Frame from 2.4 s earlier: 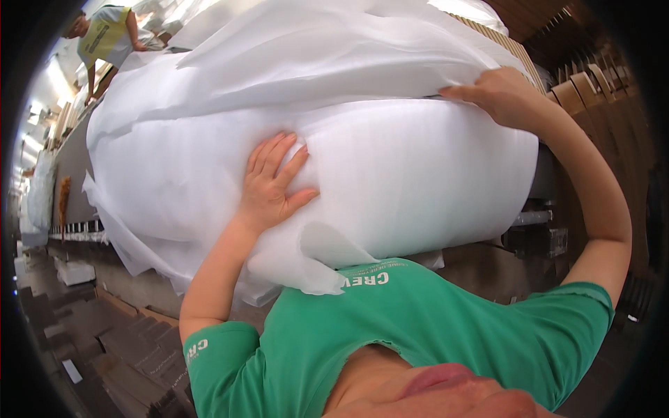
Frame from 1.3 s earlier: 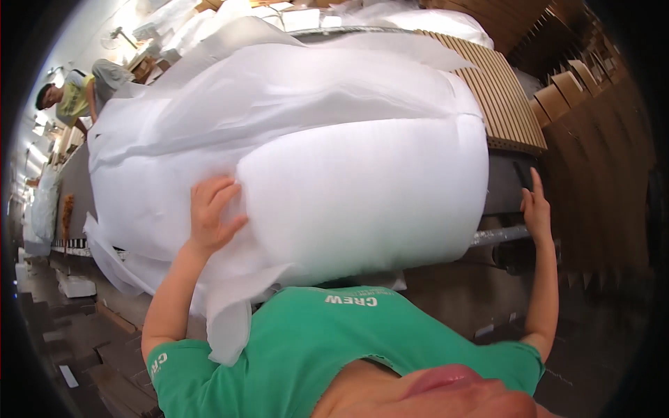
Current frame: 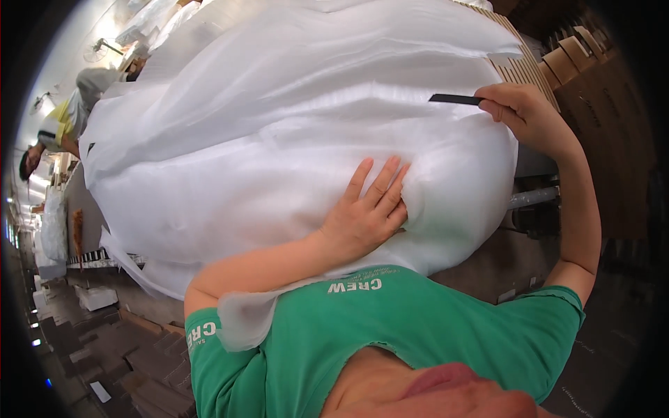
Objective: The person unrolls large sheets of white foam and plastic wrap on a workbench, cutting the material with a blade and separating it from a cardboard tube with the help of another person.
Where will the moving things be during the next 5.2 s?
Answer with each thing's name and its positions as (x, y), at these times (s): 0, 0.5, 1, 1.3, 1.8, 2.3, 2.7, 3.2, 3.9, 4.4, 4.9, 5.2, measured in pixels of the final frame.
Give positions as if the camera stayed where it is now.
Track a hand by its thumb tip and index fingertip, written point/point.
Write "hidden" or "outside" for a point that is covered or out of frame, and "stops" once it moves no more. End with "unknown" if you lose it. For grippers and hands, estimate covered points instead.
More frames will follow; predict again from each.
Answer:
black cutting blade: (456, 99) (426, 104) (410, 102) (448, 106) (488, 114) (511, 120) (503, 87) (437, 177) (231, 234) (136, 145) (105, 163) (108, 170)
large roll of white foam sheets: (308, 152) (307, 154) (323, 156) (378, 149) (384, 164) (409, 147) (390, 160) (287, 238) (194, 236) (173, 198) (161, 196) (155, 196)
left hand: (400, 218)/(393, 204) (399, 223)/(394, 202) (423, 218)/(401, 174) (443, 186)/(435, 148) (431, 195)/(429, 161) (428, 180)/(417, 140) (449, 164)/(419, 104) (437, 291)/(436, 272) (131, 189)/(128, 183) (123, 195)/(124, 201) (131, 192)/(121, 184) (123, 178)/(114, 182)
right hand: (486, 106)/(481, 101) (457, 102)/(452, 95) (454, 97)/(429, 90) (432, 96)/(420, 99) (493, 116)/(474, 112) (514, 136)/(509, 127) (514, 107)/(503, 101) (465, 185)/(459, 182) (243, 230)/(253, 237) (141, 143)/(151, 143) (106, 161)/(114, 162) (109, 168)/(115, 164)

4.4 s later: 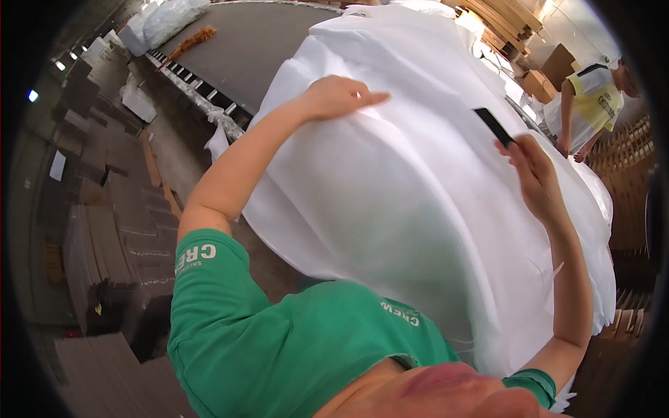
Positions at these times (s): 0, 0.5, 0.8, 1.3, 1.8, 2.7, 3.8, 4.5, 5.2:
black cutting blade: (493, 126) (356, 42) (333, 46) (330, 55) (345, 62) (352, 39) (348, 66) (438, 96) (418, 77)
large roll of white foam sheets: (423, 178) (378, 142) (360, 129) (361, 129) (372, 139) (369, 133) (369, 129) (388, 136) (383, 147)
left hand: (379, 102)/(354, 101) (340, 93)/(326, 71) (336, 70)/(315, 58) (345, 74)/(329, 69) (346, 80)/(333, 77) (353, 81)/(339, 62) (356, 89)/(346, 76) (347, 83)/(339, 72) (387, 132)/(383, 100)
right hand: (510, 144)/(507, 152) (367, 45)/(366, 54) (342, 47)/(348, 52) (346, 59)/(335, 54) (358, 63)/(348, 63) (368, 46)/(362, 37) (363, 67)/(358, 69) (450, 95)/(441, 95) (434, 83)/(437, 90)

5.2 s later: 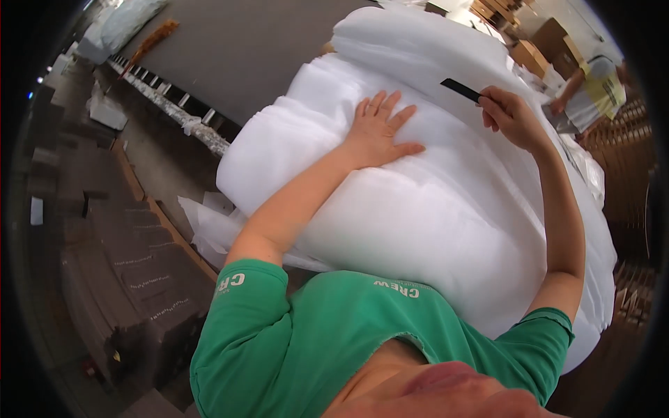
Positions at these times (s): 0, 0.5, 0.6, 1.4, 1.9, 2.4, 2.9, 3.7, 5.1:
black cutting blade: (461, 90) (415, 86) (416, 87) (506, 166) (516, 184) (525, 201) hidden hidden (571, 321)
large roll of white foam sheets: (413, 167) (403, 167) (402, 166) (442, 198) (454, 212) (488, 256) (512, 277) (531, 300) (535, 291)
left hand: (419, 150)/(413, 109) (420, 150)/(414, 111) (421, 150)/(415, 111) (407, 145)/(405, 110) (402, 138)/(400, 107) (503, 258)/(509, 224) (495, 253)/(501, 223) (547, 305)/(554, 295) (561, 276)/(556, 263)
right hand: (481, 102)/(481, 109) (435, 90)/(422, 84) (437, 93)/(425, 88) (521, 181)/(510, 170) (534, 208)/(527, 199) (536, 210)/(528, 201) (567, 274)/(563, 271) (565, 275)/(561, 267) (565, 329)/(572, 321)

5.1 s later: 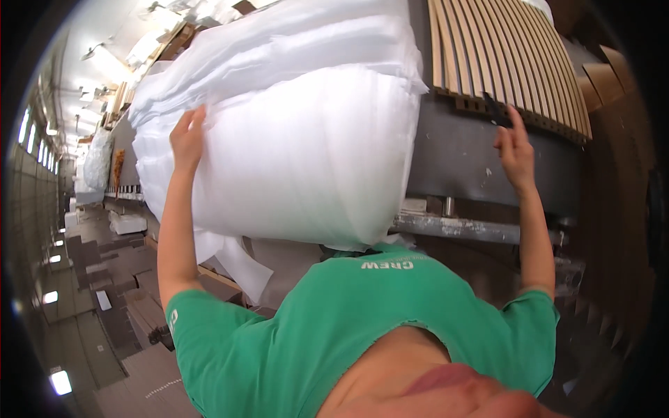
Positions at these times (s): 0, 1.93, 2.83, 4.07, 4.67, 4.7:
black cutting blade: (497, 111) (233, 48) (161, 94) (153, 109) (158, 109) (159, 109)
large roll of white foam sheets: (293, 131) (212, 143) (208, 132) (194, 138) (190, 143) (190, 143)
left hand: (205, 116)/(208, 112) (180, 151)/(169, 137) (165, 106)/(161, 103) (165, 107)/(162, 111) stops
right hand: (499, 131)/(501, 110) (238, 43)/(244, 48) (158, 93)/(164, 90) (154, 106)/(153, 106) (164, 105)/(158, 105) (164, 105)/(159, 105)

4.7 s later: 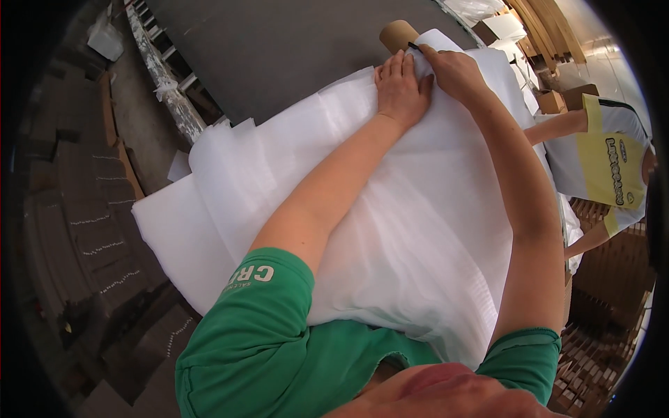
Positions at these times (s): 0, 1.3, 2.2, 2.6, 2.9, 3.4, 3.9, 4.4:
black cutting blade: (414, 47) (511, 145) (426, 62) (484, 100) (482, 102) (475, 107) (511, 189) (538, 286)
large roll of white foam sheets: (397, 193) (415, 199) (405, 198) (414, 205) (421, 213) (425, 223) (431, 235) (441, 250)
left hand: (428, 78)/(410, 55) (427, 80)/(421, 58) (438, 92)/(426, 84) (436, 87)/(426, 77) (479, 139)/(479, 120) (466, 138)/(469, 122) (458, 137)/(462, 123) (481, 137)/(478, 118)
right hand: (434, 66)/(425, 47) (525, 149)/(515, 141) (450, 78)/(432, 59) (496, 110)/(488, 99) (492, 110)/(484, 106) (488, 117)/(479, 105) (519, 207)/(513, 199) (544, 300)/(542, 284)

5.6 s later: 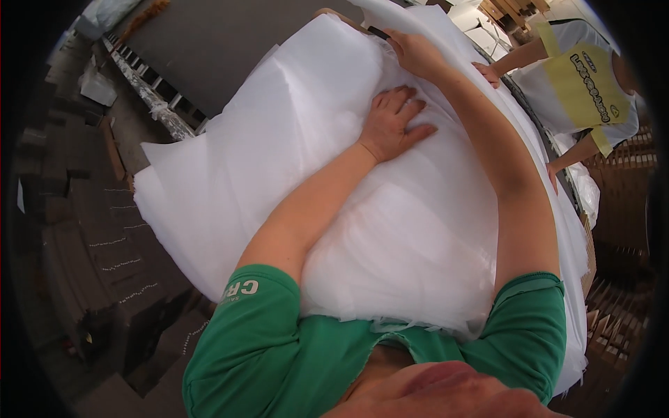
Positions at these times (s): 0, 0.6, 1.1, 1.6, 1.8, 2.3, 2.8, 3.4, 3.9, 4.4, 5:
black cutting blade: (378, 33) (440, 100) (502, 176) (538, 203) (521, 207) (457, 120) (486, 161) (521, 210) (518, 210) hidden hidden
large roll of white foam sheets: (382, 167) (388, 183) (416, 199) (439, 219) (444, 236) (429, 245) (424, 252) (433, 251) (458, 285) (473, 293) (482, 318)
left hand: (429, 129)/(424, 106) (429, 128)/(421, 105) (424, 123)/(419, 103) (495, 181)/(496, 161) (474, 204)/(481, 186) (465, 195)/(471, 181) (467, 187)/(472, 171) (468, 188)/(472, 172) (502, 255)/(511, 233) (497, 250)/(508, 231) (512, 315)/(530, 299)
right hand: (390, 42)/(384, 33) (457, 116)/(446, 102) (513, 195)/(505, 178) (532, 225)/(533, 207) (523, 228)/(525, 209) (469, 147)/(468, 134) (503, 181)/(492, 163) (531, 223)/(525, 208) (528, 229)/(521, 218) (548, 293)/(545, 282) (546, 283)/(541, 279)

